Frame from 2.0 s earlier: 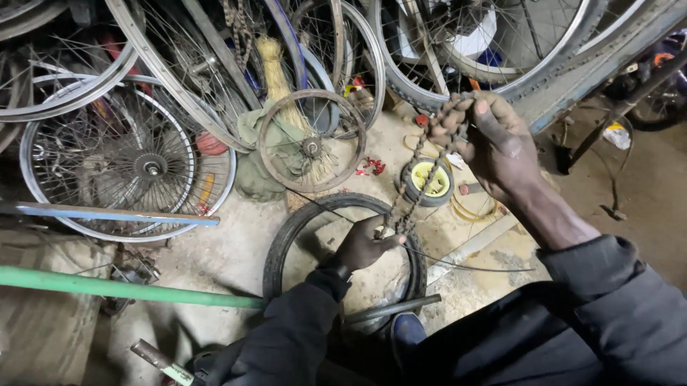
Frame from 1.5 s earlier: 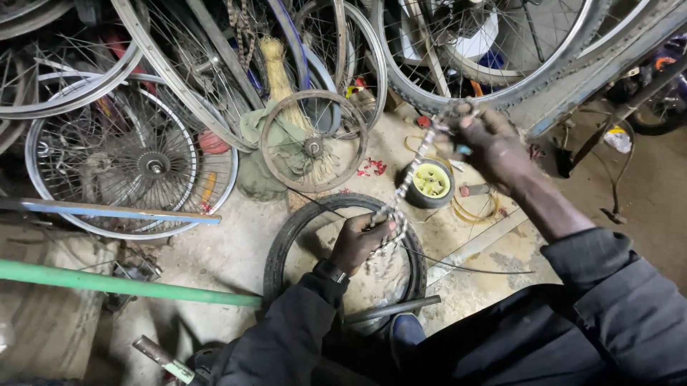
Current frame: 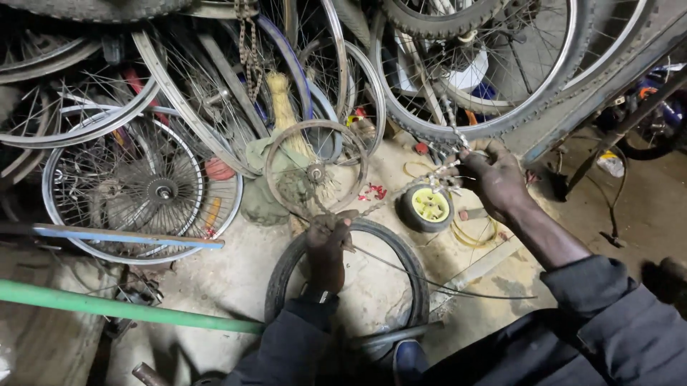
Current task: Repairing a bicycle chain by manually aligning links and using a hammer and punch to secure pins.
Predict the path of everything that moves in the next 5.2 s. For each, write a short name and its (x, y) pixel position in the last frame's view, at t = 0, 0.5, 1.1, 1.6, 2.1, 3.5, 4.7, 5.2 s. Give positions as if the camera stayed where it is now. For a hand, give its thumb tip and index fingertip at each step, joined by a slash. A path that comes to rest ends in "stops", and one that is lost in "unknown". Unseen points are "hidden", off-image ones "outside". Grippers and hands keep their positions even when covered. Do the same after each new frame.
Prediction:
bicycle chain: (451, 163) (400, 244) (387, 215) (463, 220) (412, 223) (364, 270) (357, 268) (354, 270)
left hand: (347, 219)/(338, 225) (350, 216)/(332, 222) (289, 217)/(288, 220) (296, 243)/(301, 235) (246, 234)/(246, 229) (244, 219)/(248, 200) (187, 229)/(187, 228) (185, 230)/(199, 221)
right hand: (468, 156)/(471, 151) (410, 252)/(394, 255) (460, 197)/(448, 200) (561, 138)/(547, 130) (563, 213)/(529, 178) (453, 231)/(437, 232) (489, 191)/(484, 195) (500, 175)/(484, 193)

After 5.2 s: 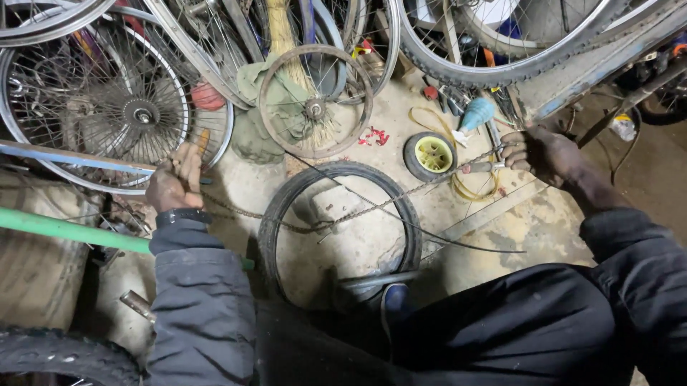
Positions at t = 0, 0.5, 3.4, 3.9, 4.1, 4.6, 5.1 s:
bicycle chain: (354, 216) (351, 218) (434, 173) (565, 19) (557, 34) (411, 167) (371, 176)
left hand: (169, 160)/(185, 151) (175, 152)/(187, 147) (409, 217)/(411, 221) (320, 182)/(328, 178) (304, 167)/(316, 174) (315, 150)/(332, 137) (403, 123)/(406, 111)

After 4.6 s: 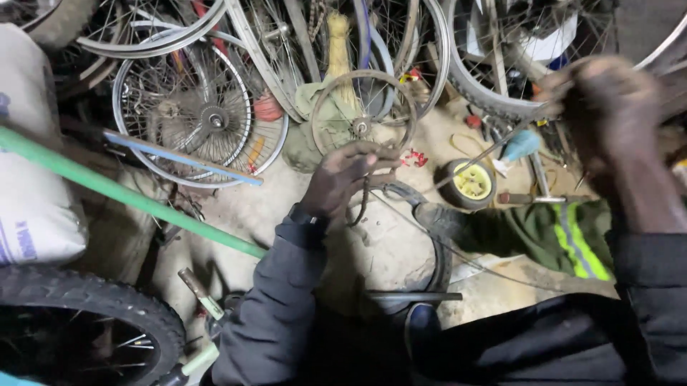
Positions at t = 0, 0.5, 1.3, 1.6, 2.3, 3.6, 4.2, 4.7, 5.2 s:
bicycle chain: (445, 180) (408, 184) (379, 147) (394, 134) (403, 135) (463, 118) (469, 115) stops
left hand: (360, 156)/(376, 147) (442, 137)/(446, 127) (250, 101)/(256, 99) (275, 100)/(274, 96) (297, 97)/(297, 99) (413, 108)/(412, 121) (422, 107)/(415, 123) (424, 109)/(417, 125) (422, 108)/(420, 121)
right hand: (583, 69)/(578, 73) (424, 199)/(406, 179) (460, 170)/(448, 173) (487, 142)/(483, 160) (494, 163)/(491, 184) (503, 130)/(485, 134) (508, 125)/(488, 131) (514, 128)/(494, 133) (515, 127)/(493, 131)

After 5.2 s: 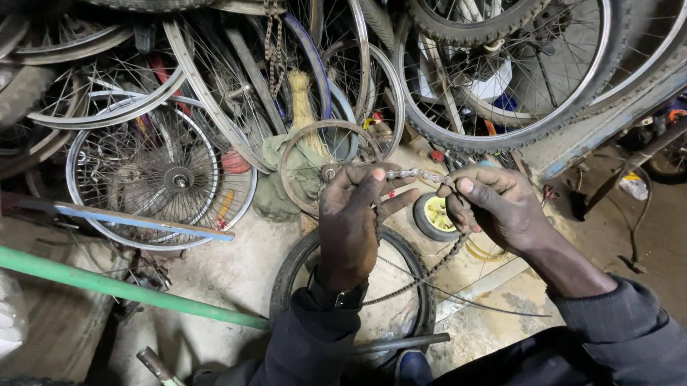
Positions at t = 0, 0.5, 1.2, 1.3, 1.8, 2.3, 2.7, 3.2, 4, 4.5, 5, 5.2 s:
bicycle chain: (419, 174) (416, 171) (407, 177) (406, 179) (373, 208) (387, 202) (386, 193) (391, 192) (403, 186) (418, 166) (455, 154) (458, 153)
left hand: (374, 174)/(375, 185) (353, 171)/(373, 168) (380, 190)/(389, 183) (382, 184)/(391, 183) (297, 172)/(310, 162) (279, 169)/(307, 153) (278, 165)/(313, 150) (266, 168)/(290, 146) (306, 164)/(321, 154) (358, 182)/(369, 179) outside/(448, 294) outside/(470, 314)
right hand: (465, 184)/(446, 188) (463, 177)/(444, 182) (440, 180)/(426, 190) (424, 189)/(410, 197) (405, 237)/(389, 250) (420, 236)/(397, 242) (421, 234)/(402, 237) (425, 235)/(413, 242) (428, 214)/(418, 231) (452, 181)/(424, 177) (494, 164)/(472, 150) (498, 163)/(478, 147)

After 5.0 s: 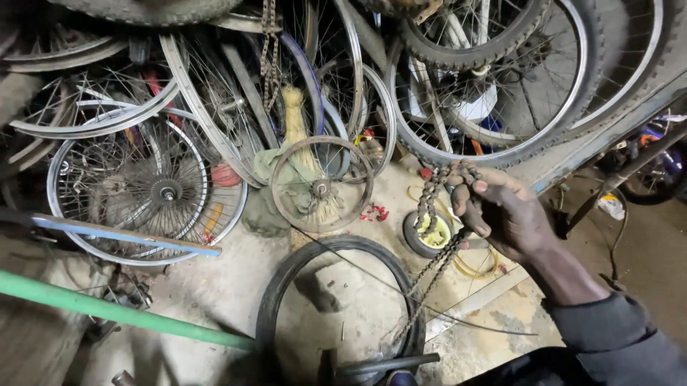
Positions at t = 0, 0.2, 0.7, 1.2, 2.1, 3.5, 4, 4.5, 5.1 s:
bicycle chain: (445, 177) (448, 176) (444, 174) (433, 174) (394, 202) (387, 214) (375, 207) (366, 207) (374, 210)
left hand: outside/(443, 323) outside/(469, 346) (435, 287)/(429, 267) (399, 205)/(394, 196) (351, 191)/(360, 196) (361, 195)/(368, 201) (351, 190)/(360, 206) (339, 186)/(347, 197) (355, 193)/(362, 205)
right hand: (484, 188)/(462, 174) (487, 187)/(468, 171) (479, 190)/(461, 173) (470, 197)/(449, 182) (442, 220)/(426, 207) (435, 218)/(411, 218) unknown

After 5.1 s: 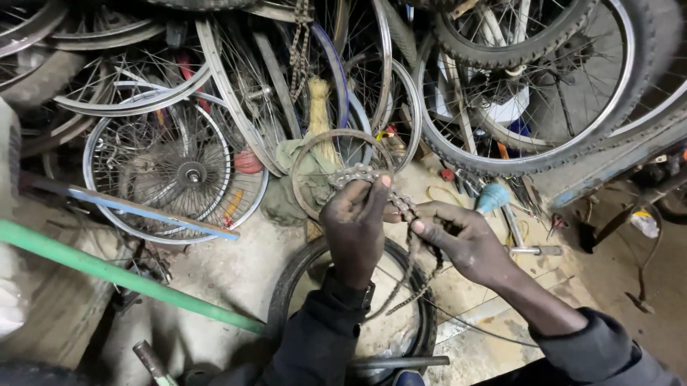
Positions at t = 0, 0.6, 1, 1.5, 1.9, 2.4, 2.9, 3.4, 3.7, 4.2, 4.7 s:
bicycle chain: (399, 204) (408, 212) (402, 208) (403, 205) (395, 212) (340, 217) (439, 217) (429, 243) (410, 234) (428, 226) (420, 212)
left hand: (382, 185)/(388, 197) (390, 182)/(390, 197) (394, 183)/(401, 195) (373, 179)/(391, 176) (371, 176)/(376, 167) (257, 165)/(268, 160) (302, 219)/(301, 217) (423, 256)/(429, 224) (426, 252)/(431, 239) (423, 253)/(442, 263) (393, 237)/(397, 236)
right hand: (421, 226)/(409, 222) (413, 224)/(404, 229) (422, 225)/(412, 229) (436, 238)/(427, 245) (426, 280)/(415, 276) (433, 240)/(414, 242) (452, 210)/(452, 217) (431, 250)/(420, 236) (423, 234)/(417, 224) (443, 195)/(447, 186) (450, 194)/(454, 188)

